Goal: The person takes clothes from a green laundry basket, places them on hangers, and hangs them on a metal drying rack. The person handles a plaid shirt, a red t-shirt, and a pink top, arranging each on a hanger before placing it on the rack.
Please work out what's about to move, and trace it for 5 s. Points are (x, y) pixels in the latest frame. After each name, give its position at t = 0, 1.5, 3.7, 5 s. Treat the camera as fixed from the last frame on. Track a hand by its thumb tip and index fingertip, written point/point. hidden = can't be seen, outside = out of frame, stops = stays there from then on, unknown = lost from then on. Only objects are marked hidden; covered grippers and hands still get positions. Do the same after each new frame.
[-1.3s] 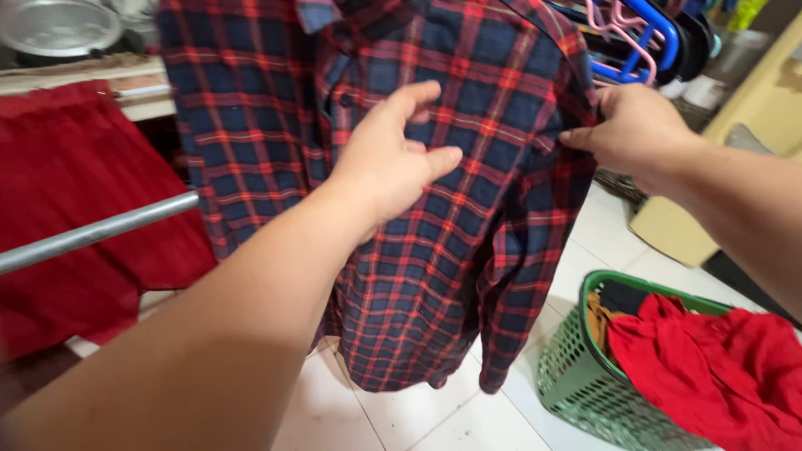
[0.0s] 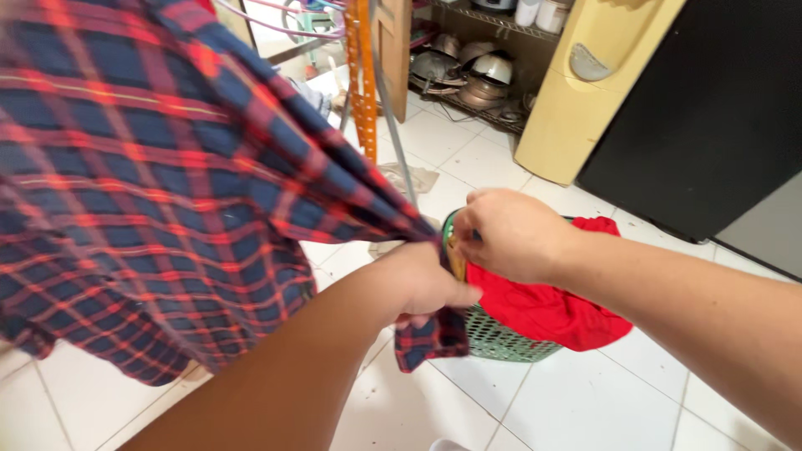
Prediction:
red t-shirt with black print: (551, 301) (551, 301) (471, 268) (474, 247)
left hand: (479, 301)/(444, 300) (511, 303)/(493, 300) outside (442, 53)/(431, 52)
right hand: (462, 250)/(466, 246) (565, 283)/(552, 257) outside (558, 8)/outside

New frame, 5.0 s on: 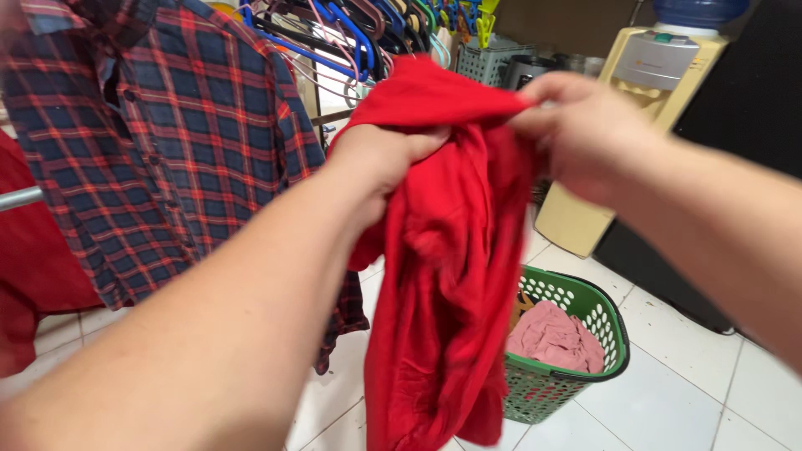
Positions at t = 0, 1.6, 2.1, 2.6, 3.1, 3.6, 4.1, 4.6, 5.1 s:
red t-shirt with black print: (445, 251) (470, 235) (476, 245) (452, 288) (451, 257) (471, 237) (444, 260) (392, 236) (360, 249)
left hand: (438, 131)/(435, 131) (421, 238)/(416, 229) (458, 202)/(438, 203) (447, 54)/(432, 86) (403, 154)/(396, 136) (415, 193)/(400, 149) (397, 77)/(425, 76) (354, 77)/(390, 79) (334, 33)/(384, 61)

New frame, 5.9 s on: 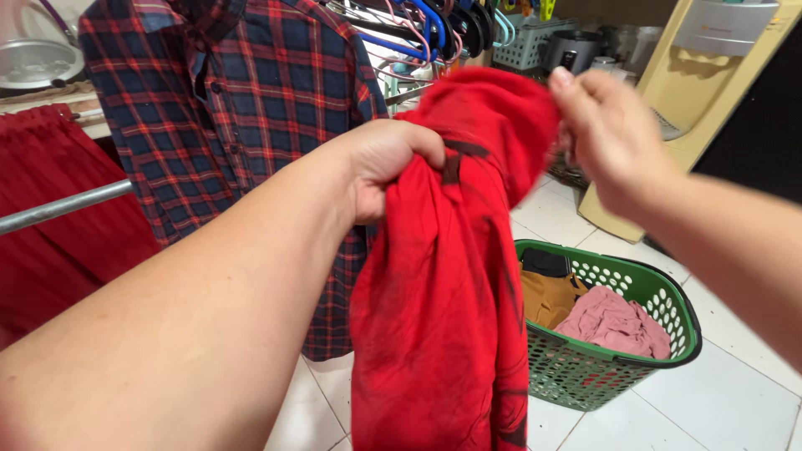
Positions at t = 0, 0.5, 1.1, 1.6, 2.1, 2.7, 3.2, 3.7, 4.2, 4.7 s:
red t-shirt with black print: (445, 269) (463, 269) (446, 254) (491, 279) (519, 247) (470, 253) (481, 252) (525, 248) (528, 246) (488, 261)
left hand: (444, 162)/(465, 156) (410, 136)/(431, 132) (443, 103)/(459, 102) (439, 148)/(404, 177) (463, 149)/(468, 152) (441, 82)/(463, 92) (436, 147)/(408, 146) (558, 145)/(507, 159) (475, 110)/(456, 193) (528, 170)/(500, 180)
right hand: (549, 99)/(544, 115) (602, 141)/(589, 133) (485, 243)/(472, 246) (585, 76)/(565, 84) (638, 57)/(627, 71) (572, 137)/(552, 149) (654, 13)/(612, 41) (605, 47)/(576, 69) (609, 70)/(587, 93) (562, 44)/(533, 63)

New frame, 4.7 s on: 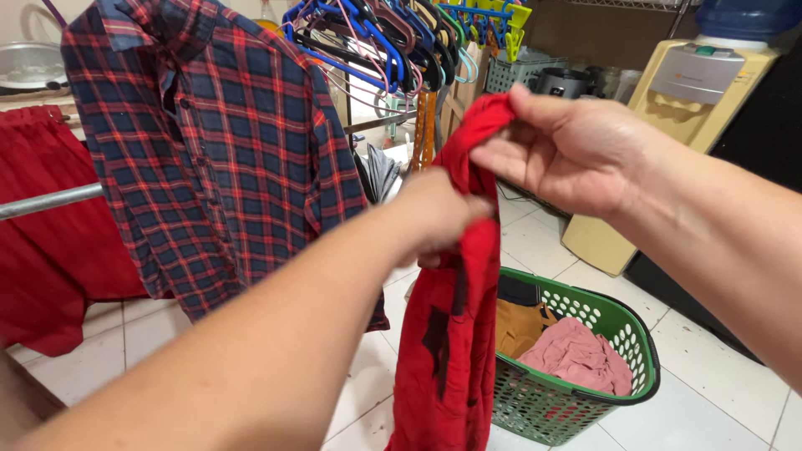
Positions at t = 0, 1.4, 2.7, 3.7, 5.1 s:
red t-shirt with black print: (454, 288) (520, 284) (408, 263) (376, 266) (396, 244)
left hand: (493, 202)/(468, 210) (511, 294)/(484, 272) (357, 83)/(408, 100) (272, 134)/(328, 158) (317, 250)/(303, 263)
right hand: (524, 87)/(498, 102) (558, 89)/(525, 101) (496, 142)/(498, 146) (545, 131)/(544, 130) outside

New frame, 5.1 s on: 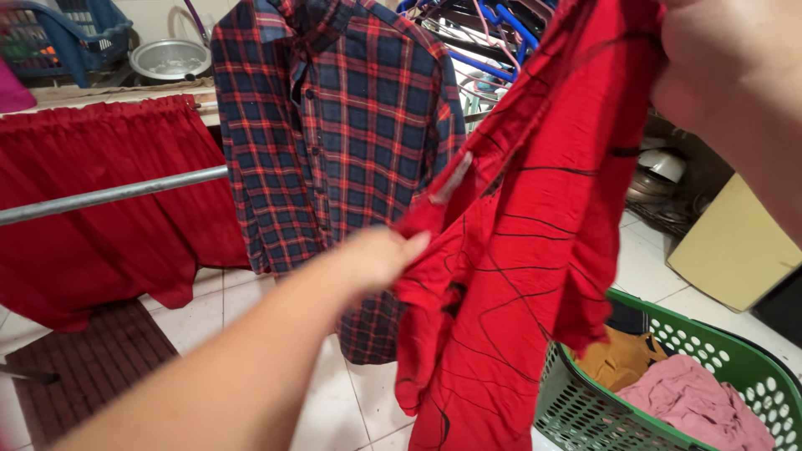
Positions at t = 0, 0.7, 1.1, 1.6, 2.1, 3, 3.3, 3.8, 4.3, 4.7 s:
red t-shirt with black print: (520, 251) (492, 241) (458, 220) (416, 223) (414, 235) (416, 328) (433, 335) (521, 336) (553, 357) (574, 373)
pink wire hanger: hidden (500, 36) (500, 36) (483, 57) (500, 57) (693, 175) (746, 246) (705, 283) (729, 280) (795, 278)
left hand: (429, 244)/(410, 255) (356, 115)/(359, 112) (365, 81)/(365, 77) (397, 75)/(401, 70) (390, 86)/(400, 82) (401, 200)/(407, 188) (416, 225)/(431, 187) (542, 221)/(570, 200) (605, 177)/(614, 183) (631, 171)/(652, 181)
right hand: outside (626, 80)/(620, 76) (569, 74)/(560, 78) (507, 81)/(491, 39) (517, 18)/(509, 19) outside outside outside/(794, 304) (748, 322)/(733, 331) (613, 367)/(615, 325)

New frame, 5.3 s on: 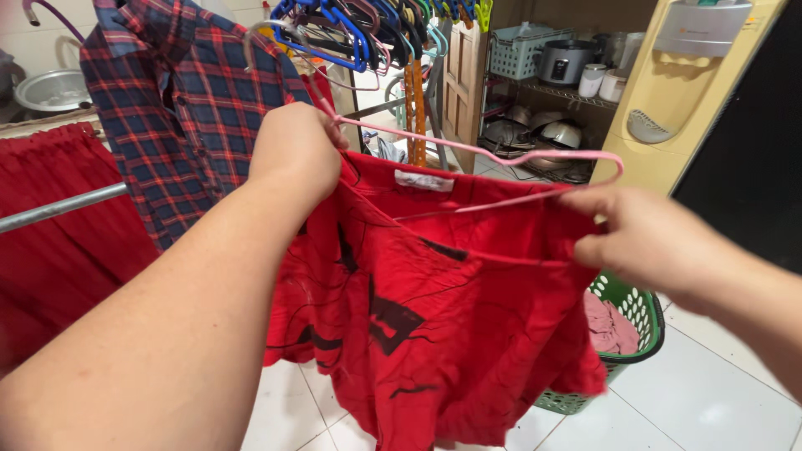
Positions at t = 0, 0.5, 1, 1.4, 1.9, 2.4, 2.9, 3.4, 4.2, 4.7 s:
red t-shirt with black print: (432, 307) (440, 288) (436, 308) (442, 294) (461, 278) (415, 275) (335, 268) (276, 286) (225, 291) (220, 290)
pink wire hanger: (420, 169) (401, 168) (393, 135) (398, 108) (411, 60) (403, 58) (347, 39) (249, 69) (199, 106) (186, 97)
left hand: (329, 145)/(340, 144) (315, 145)/(331, 135) (336, 103)/(324, 108) (312, 130)/(321, 114) (262, 199)/(255, 148) (183, 179)/(182, 165) (69, 137)/(59, 113) (105, 119)/(99, 123) (34, 120)/(17, 126) (13, 111)/outside
right hand: (575, 255)/(546, 219) (606, 175)/(591, 147) (499, 187)/(521, 158) (524, 124)/(533, 114) (550, 72)/(556, 75) (538, 86)/(551, 84) (462, 77)/(476, 82) (407, 113)/(404, 110) (429, 147)/(408, 120) (295, 101)/(298, 72)

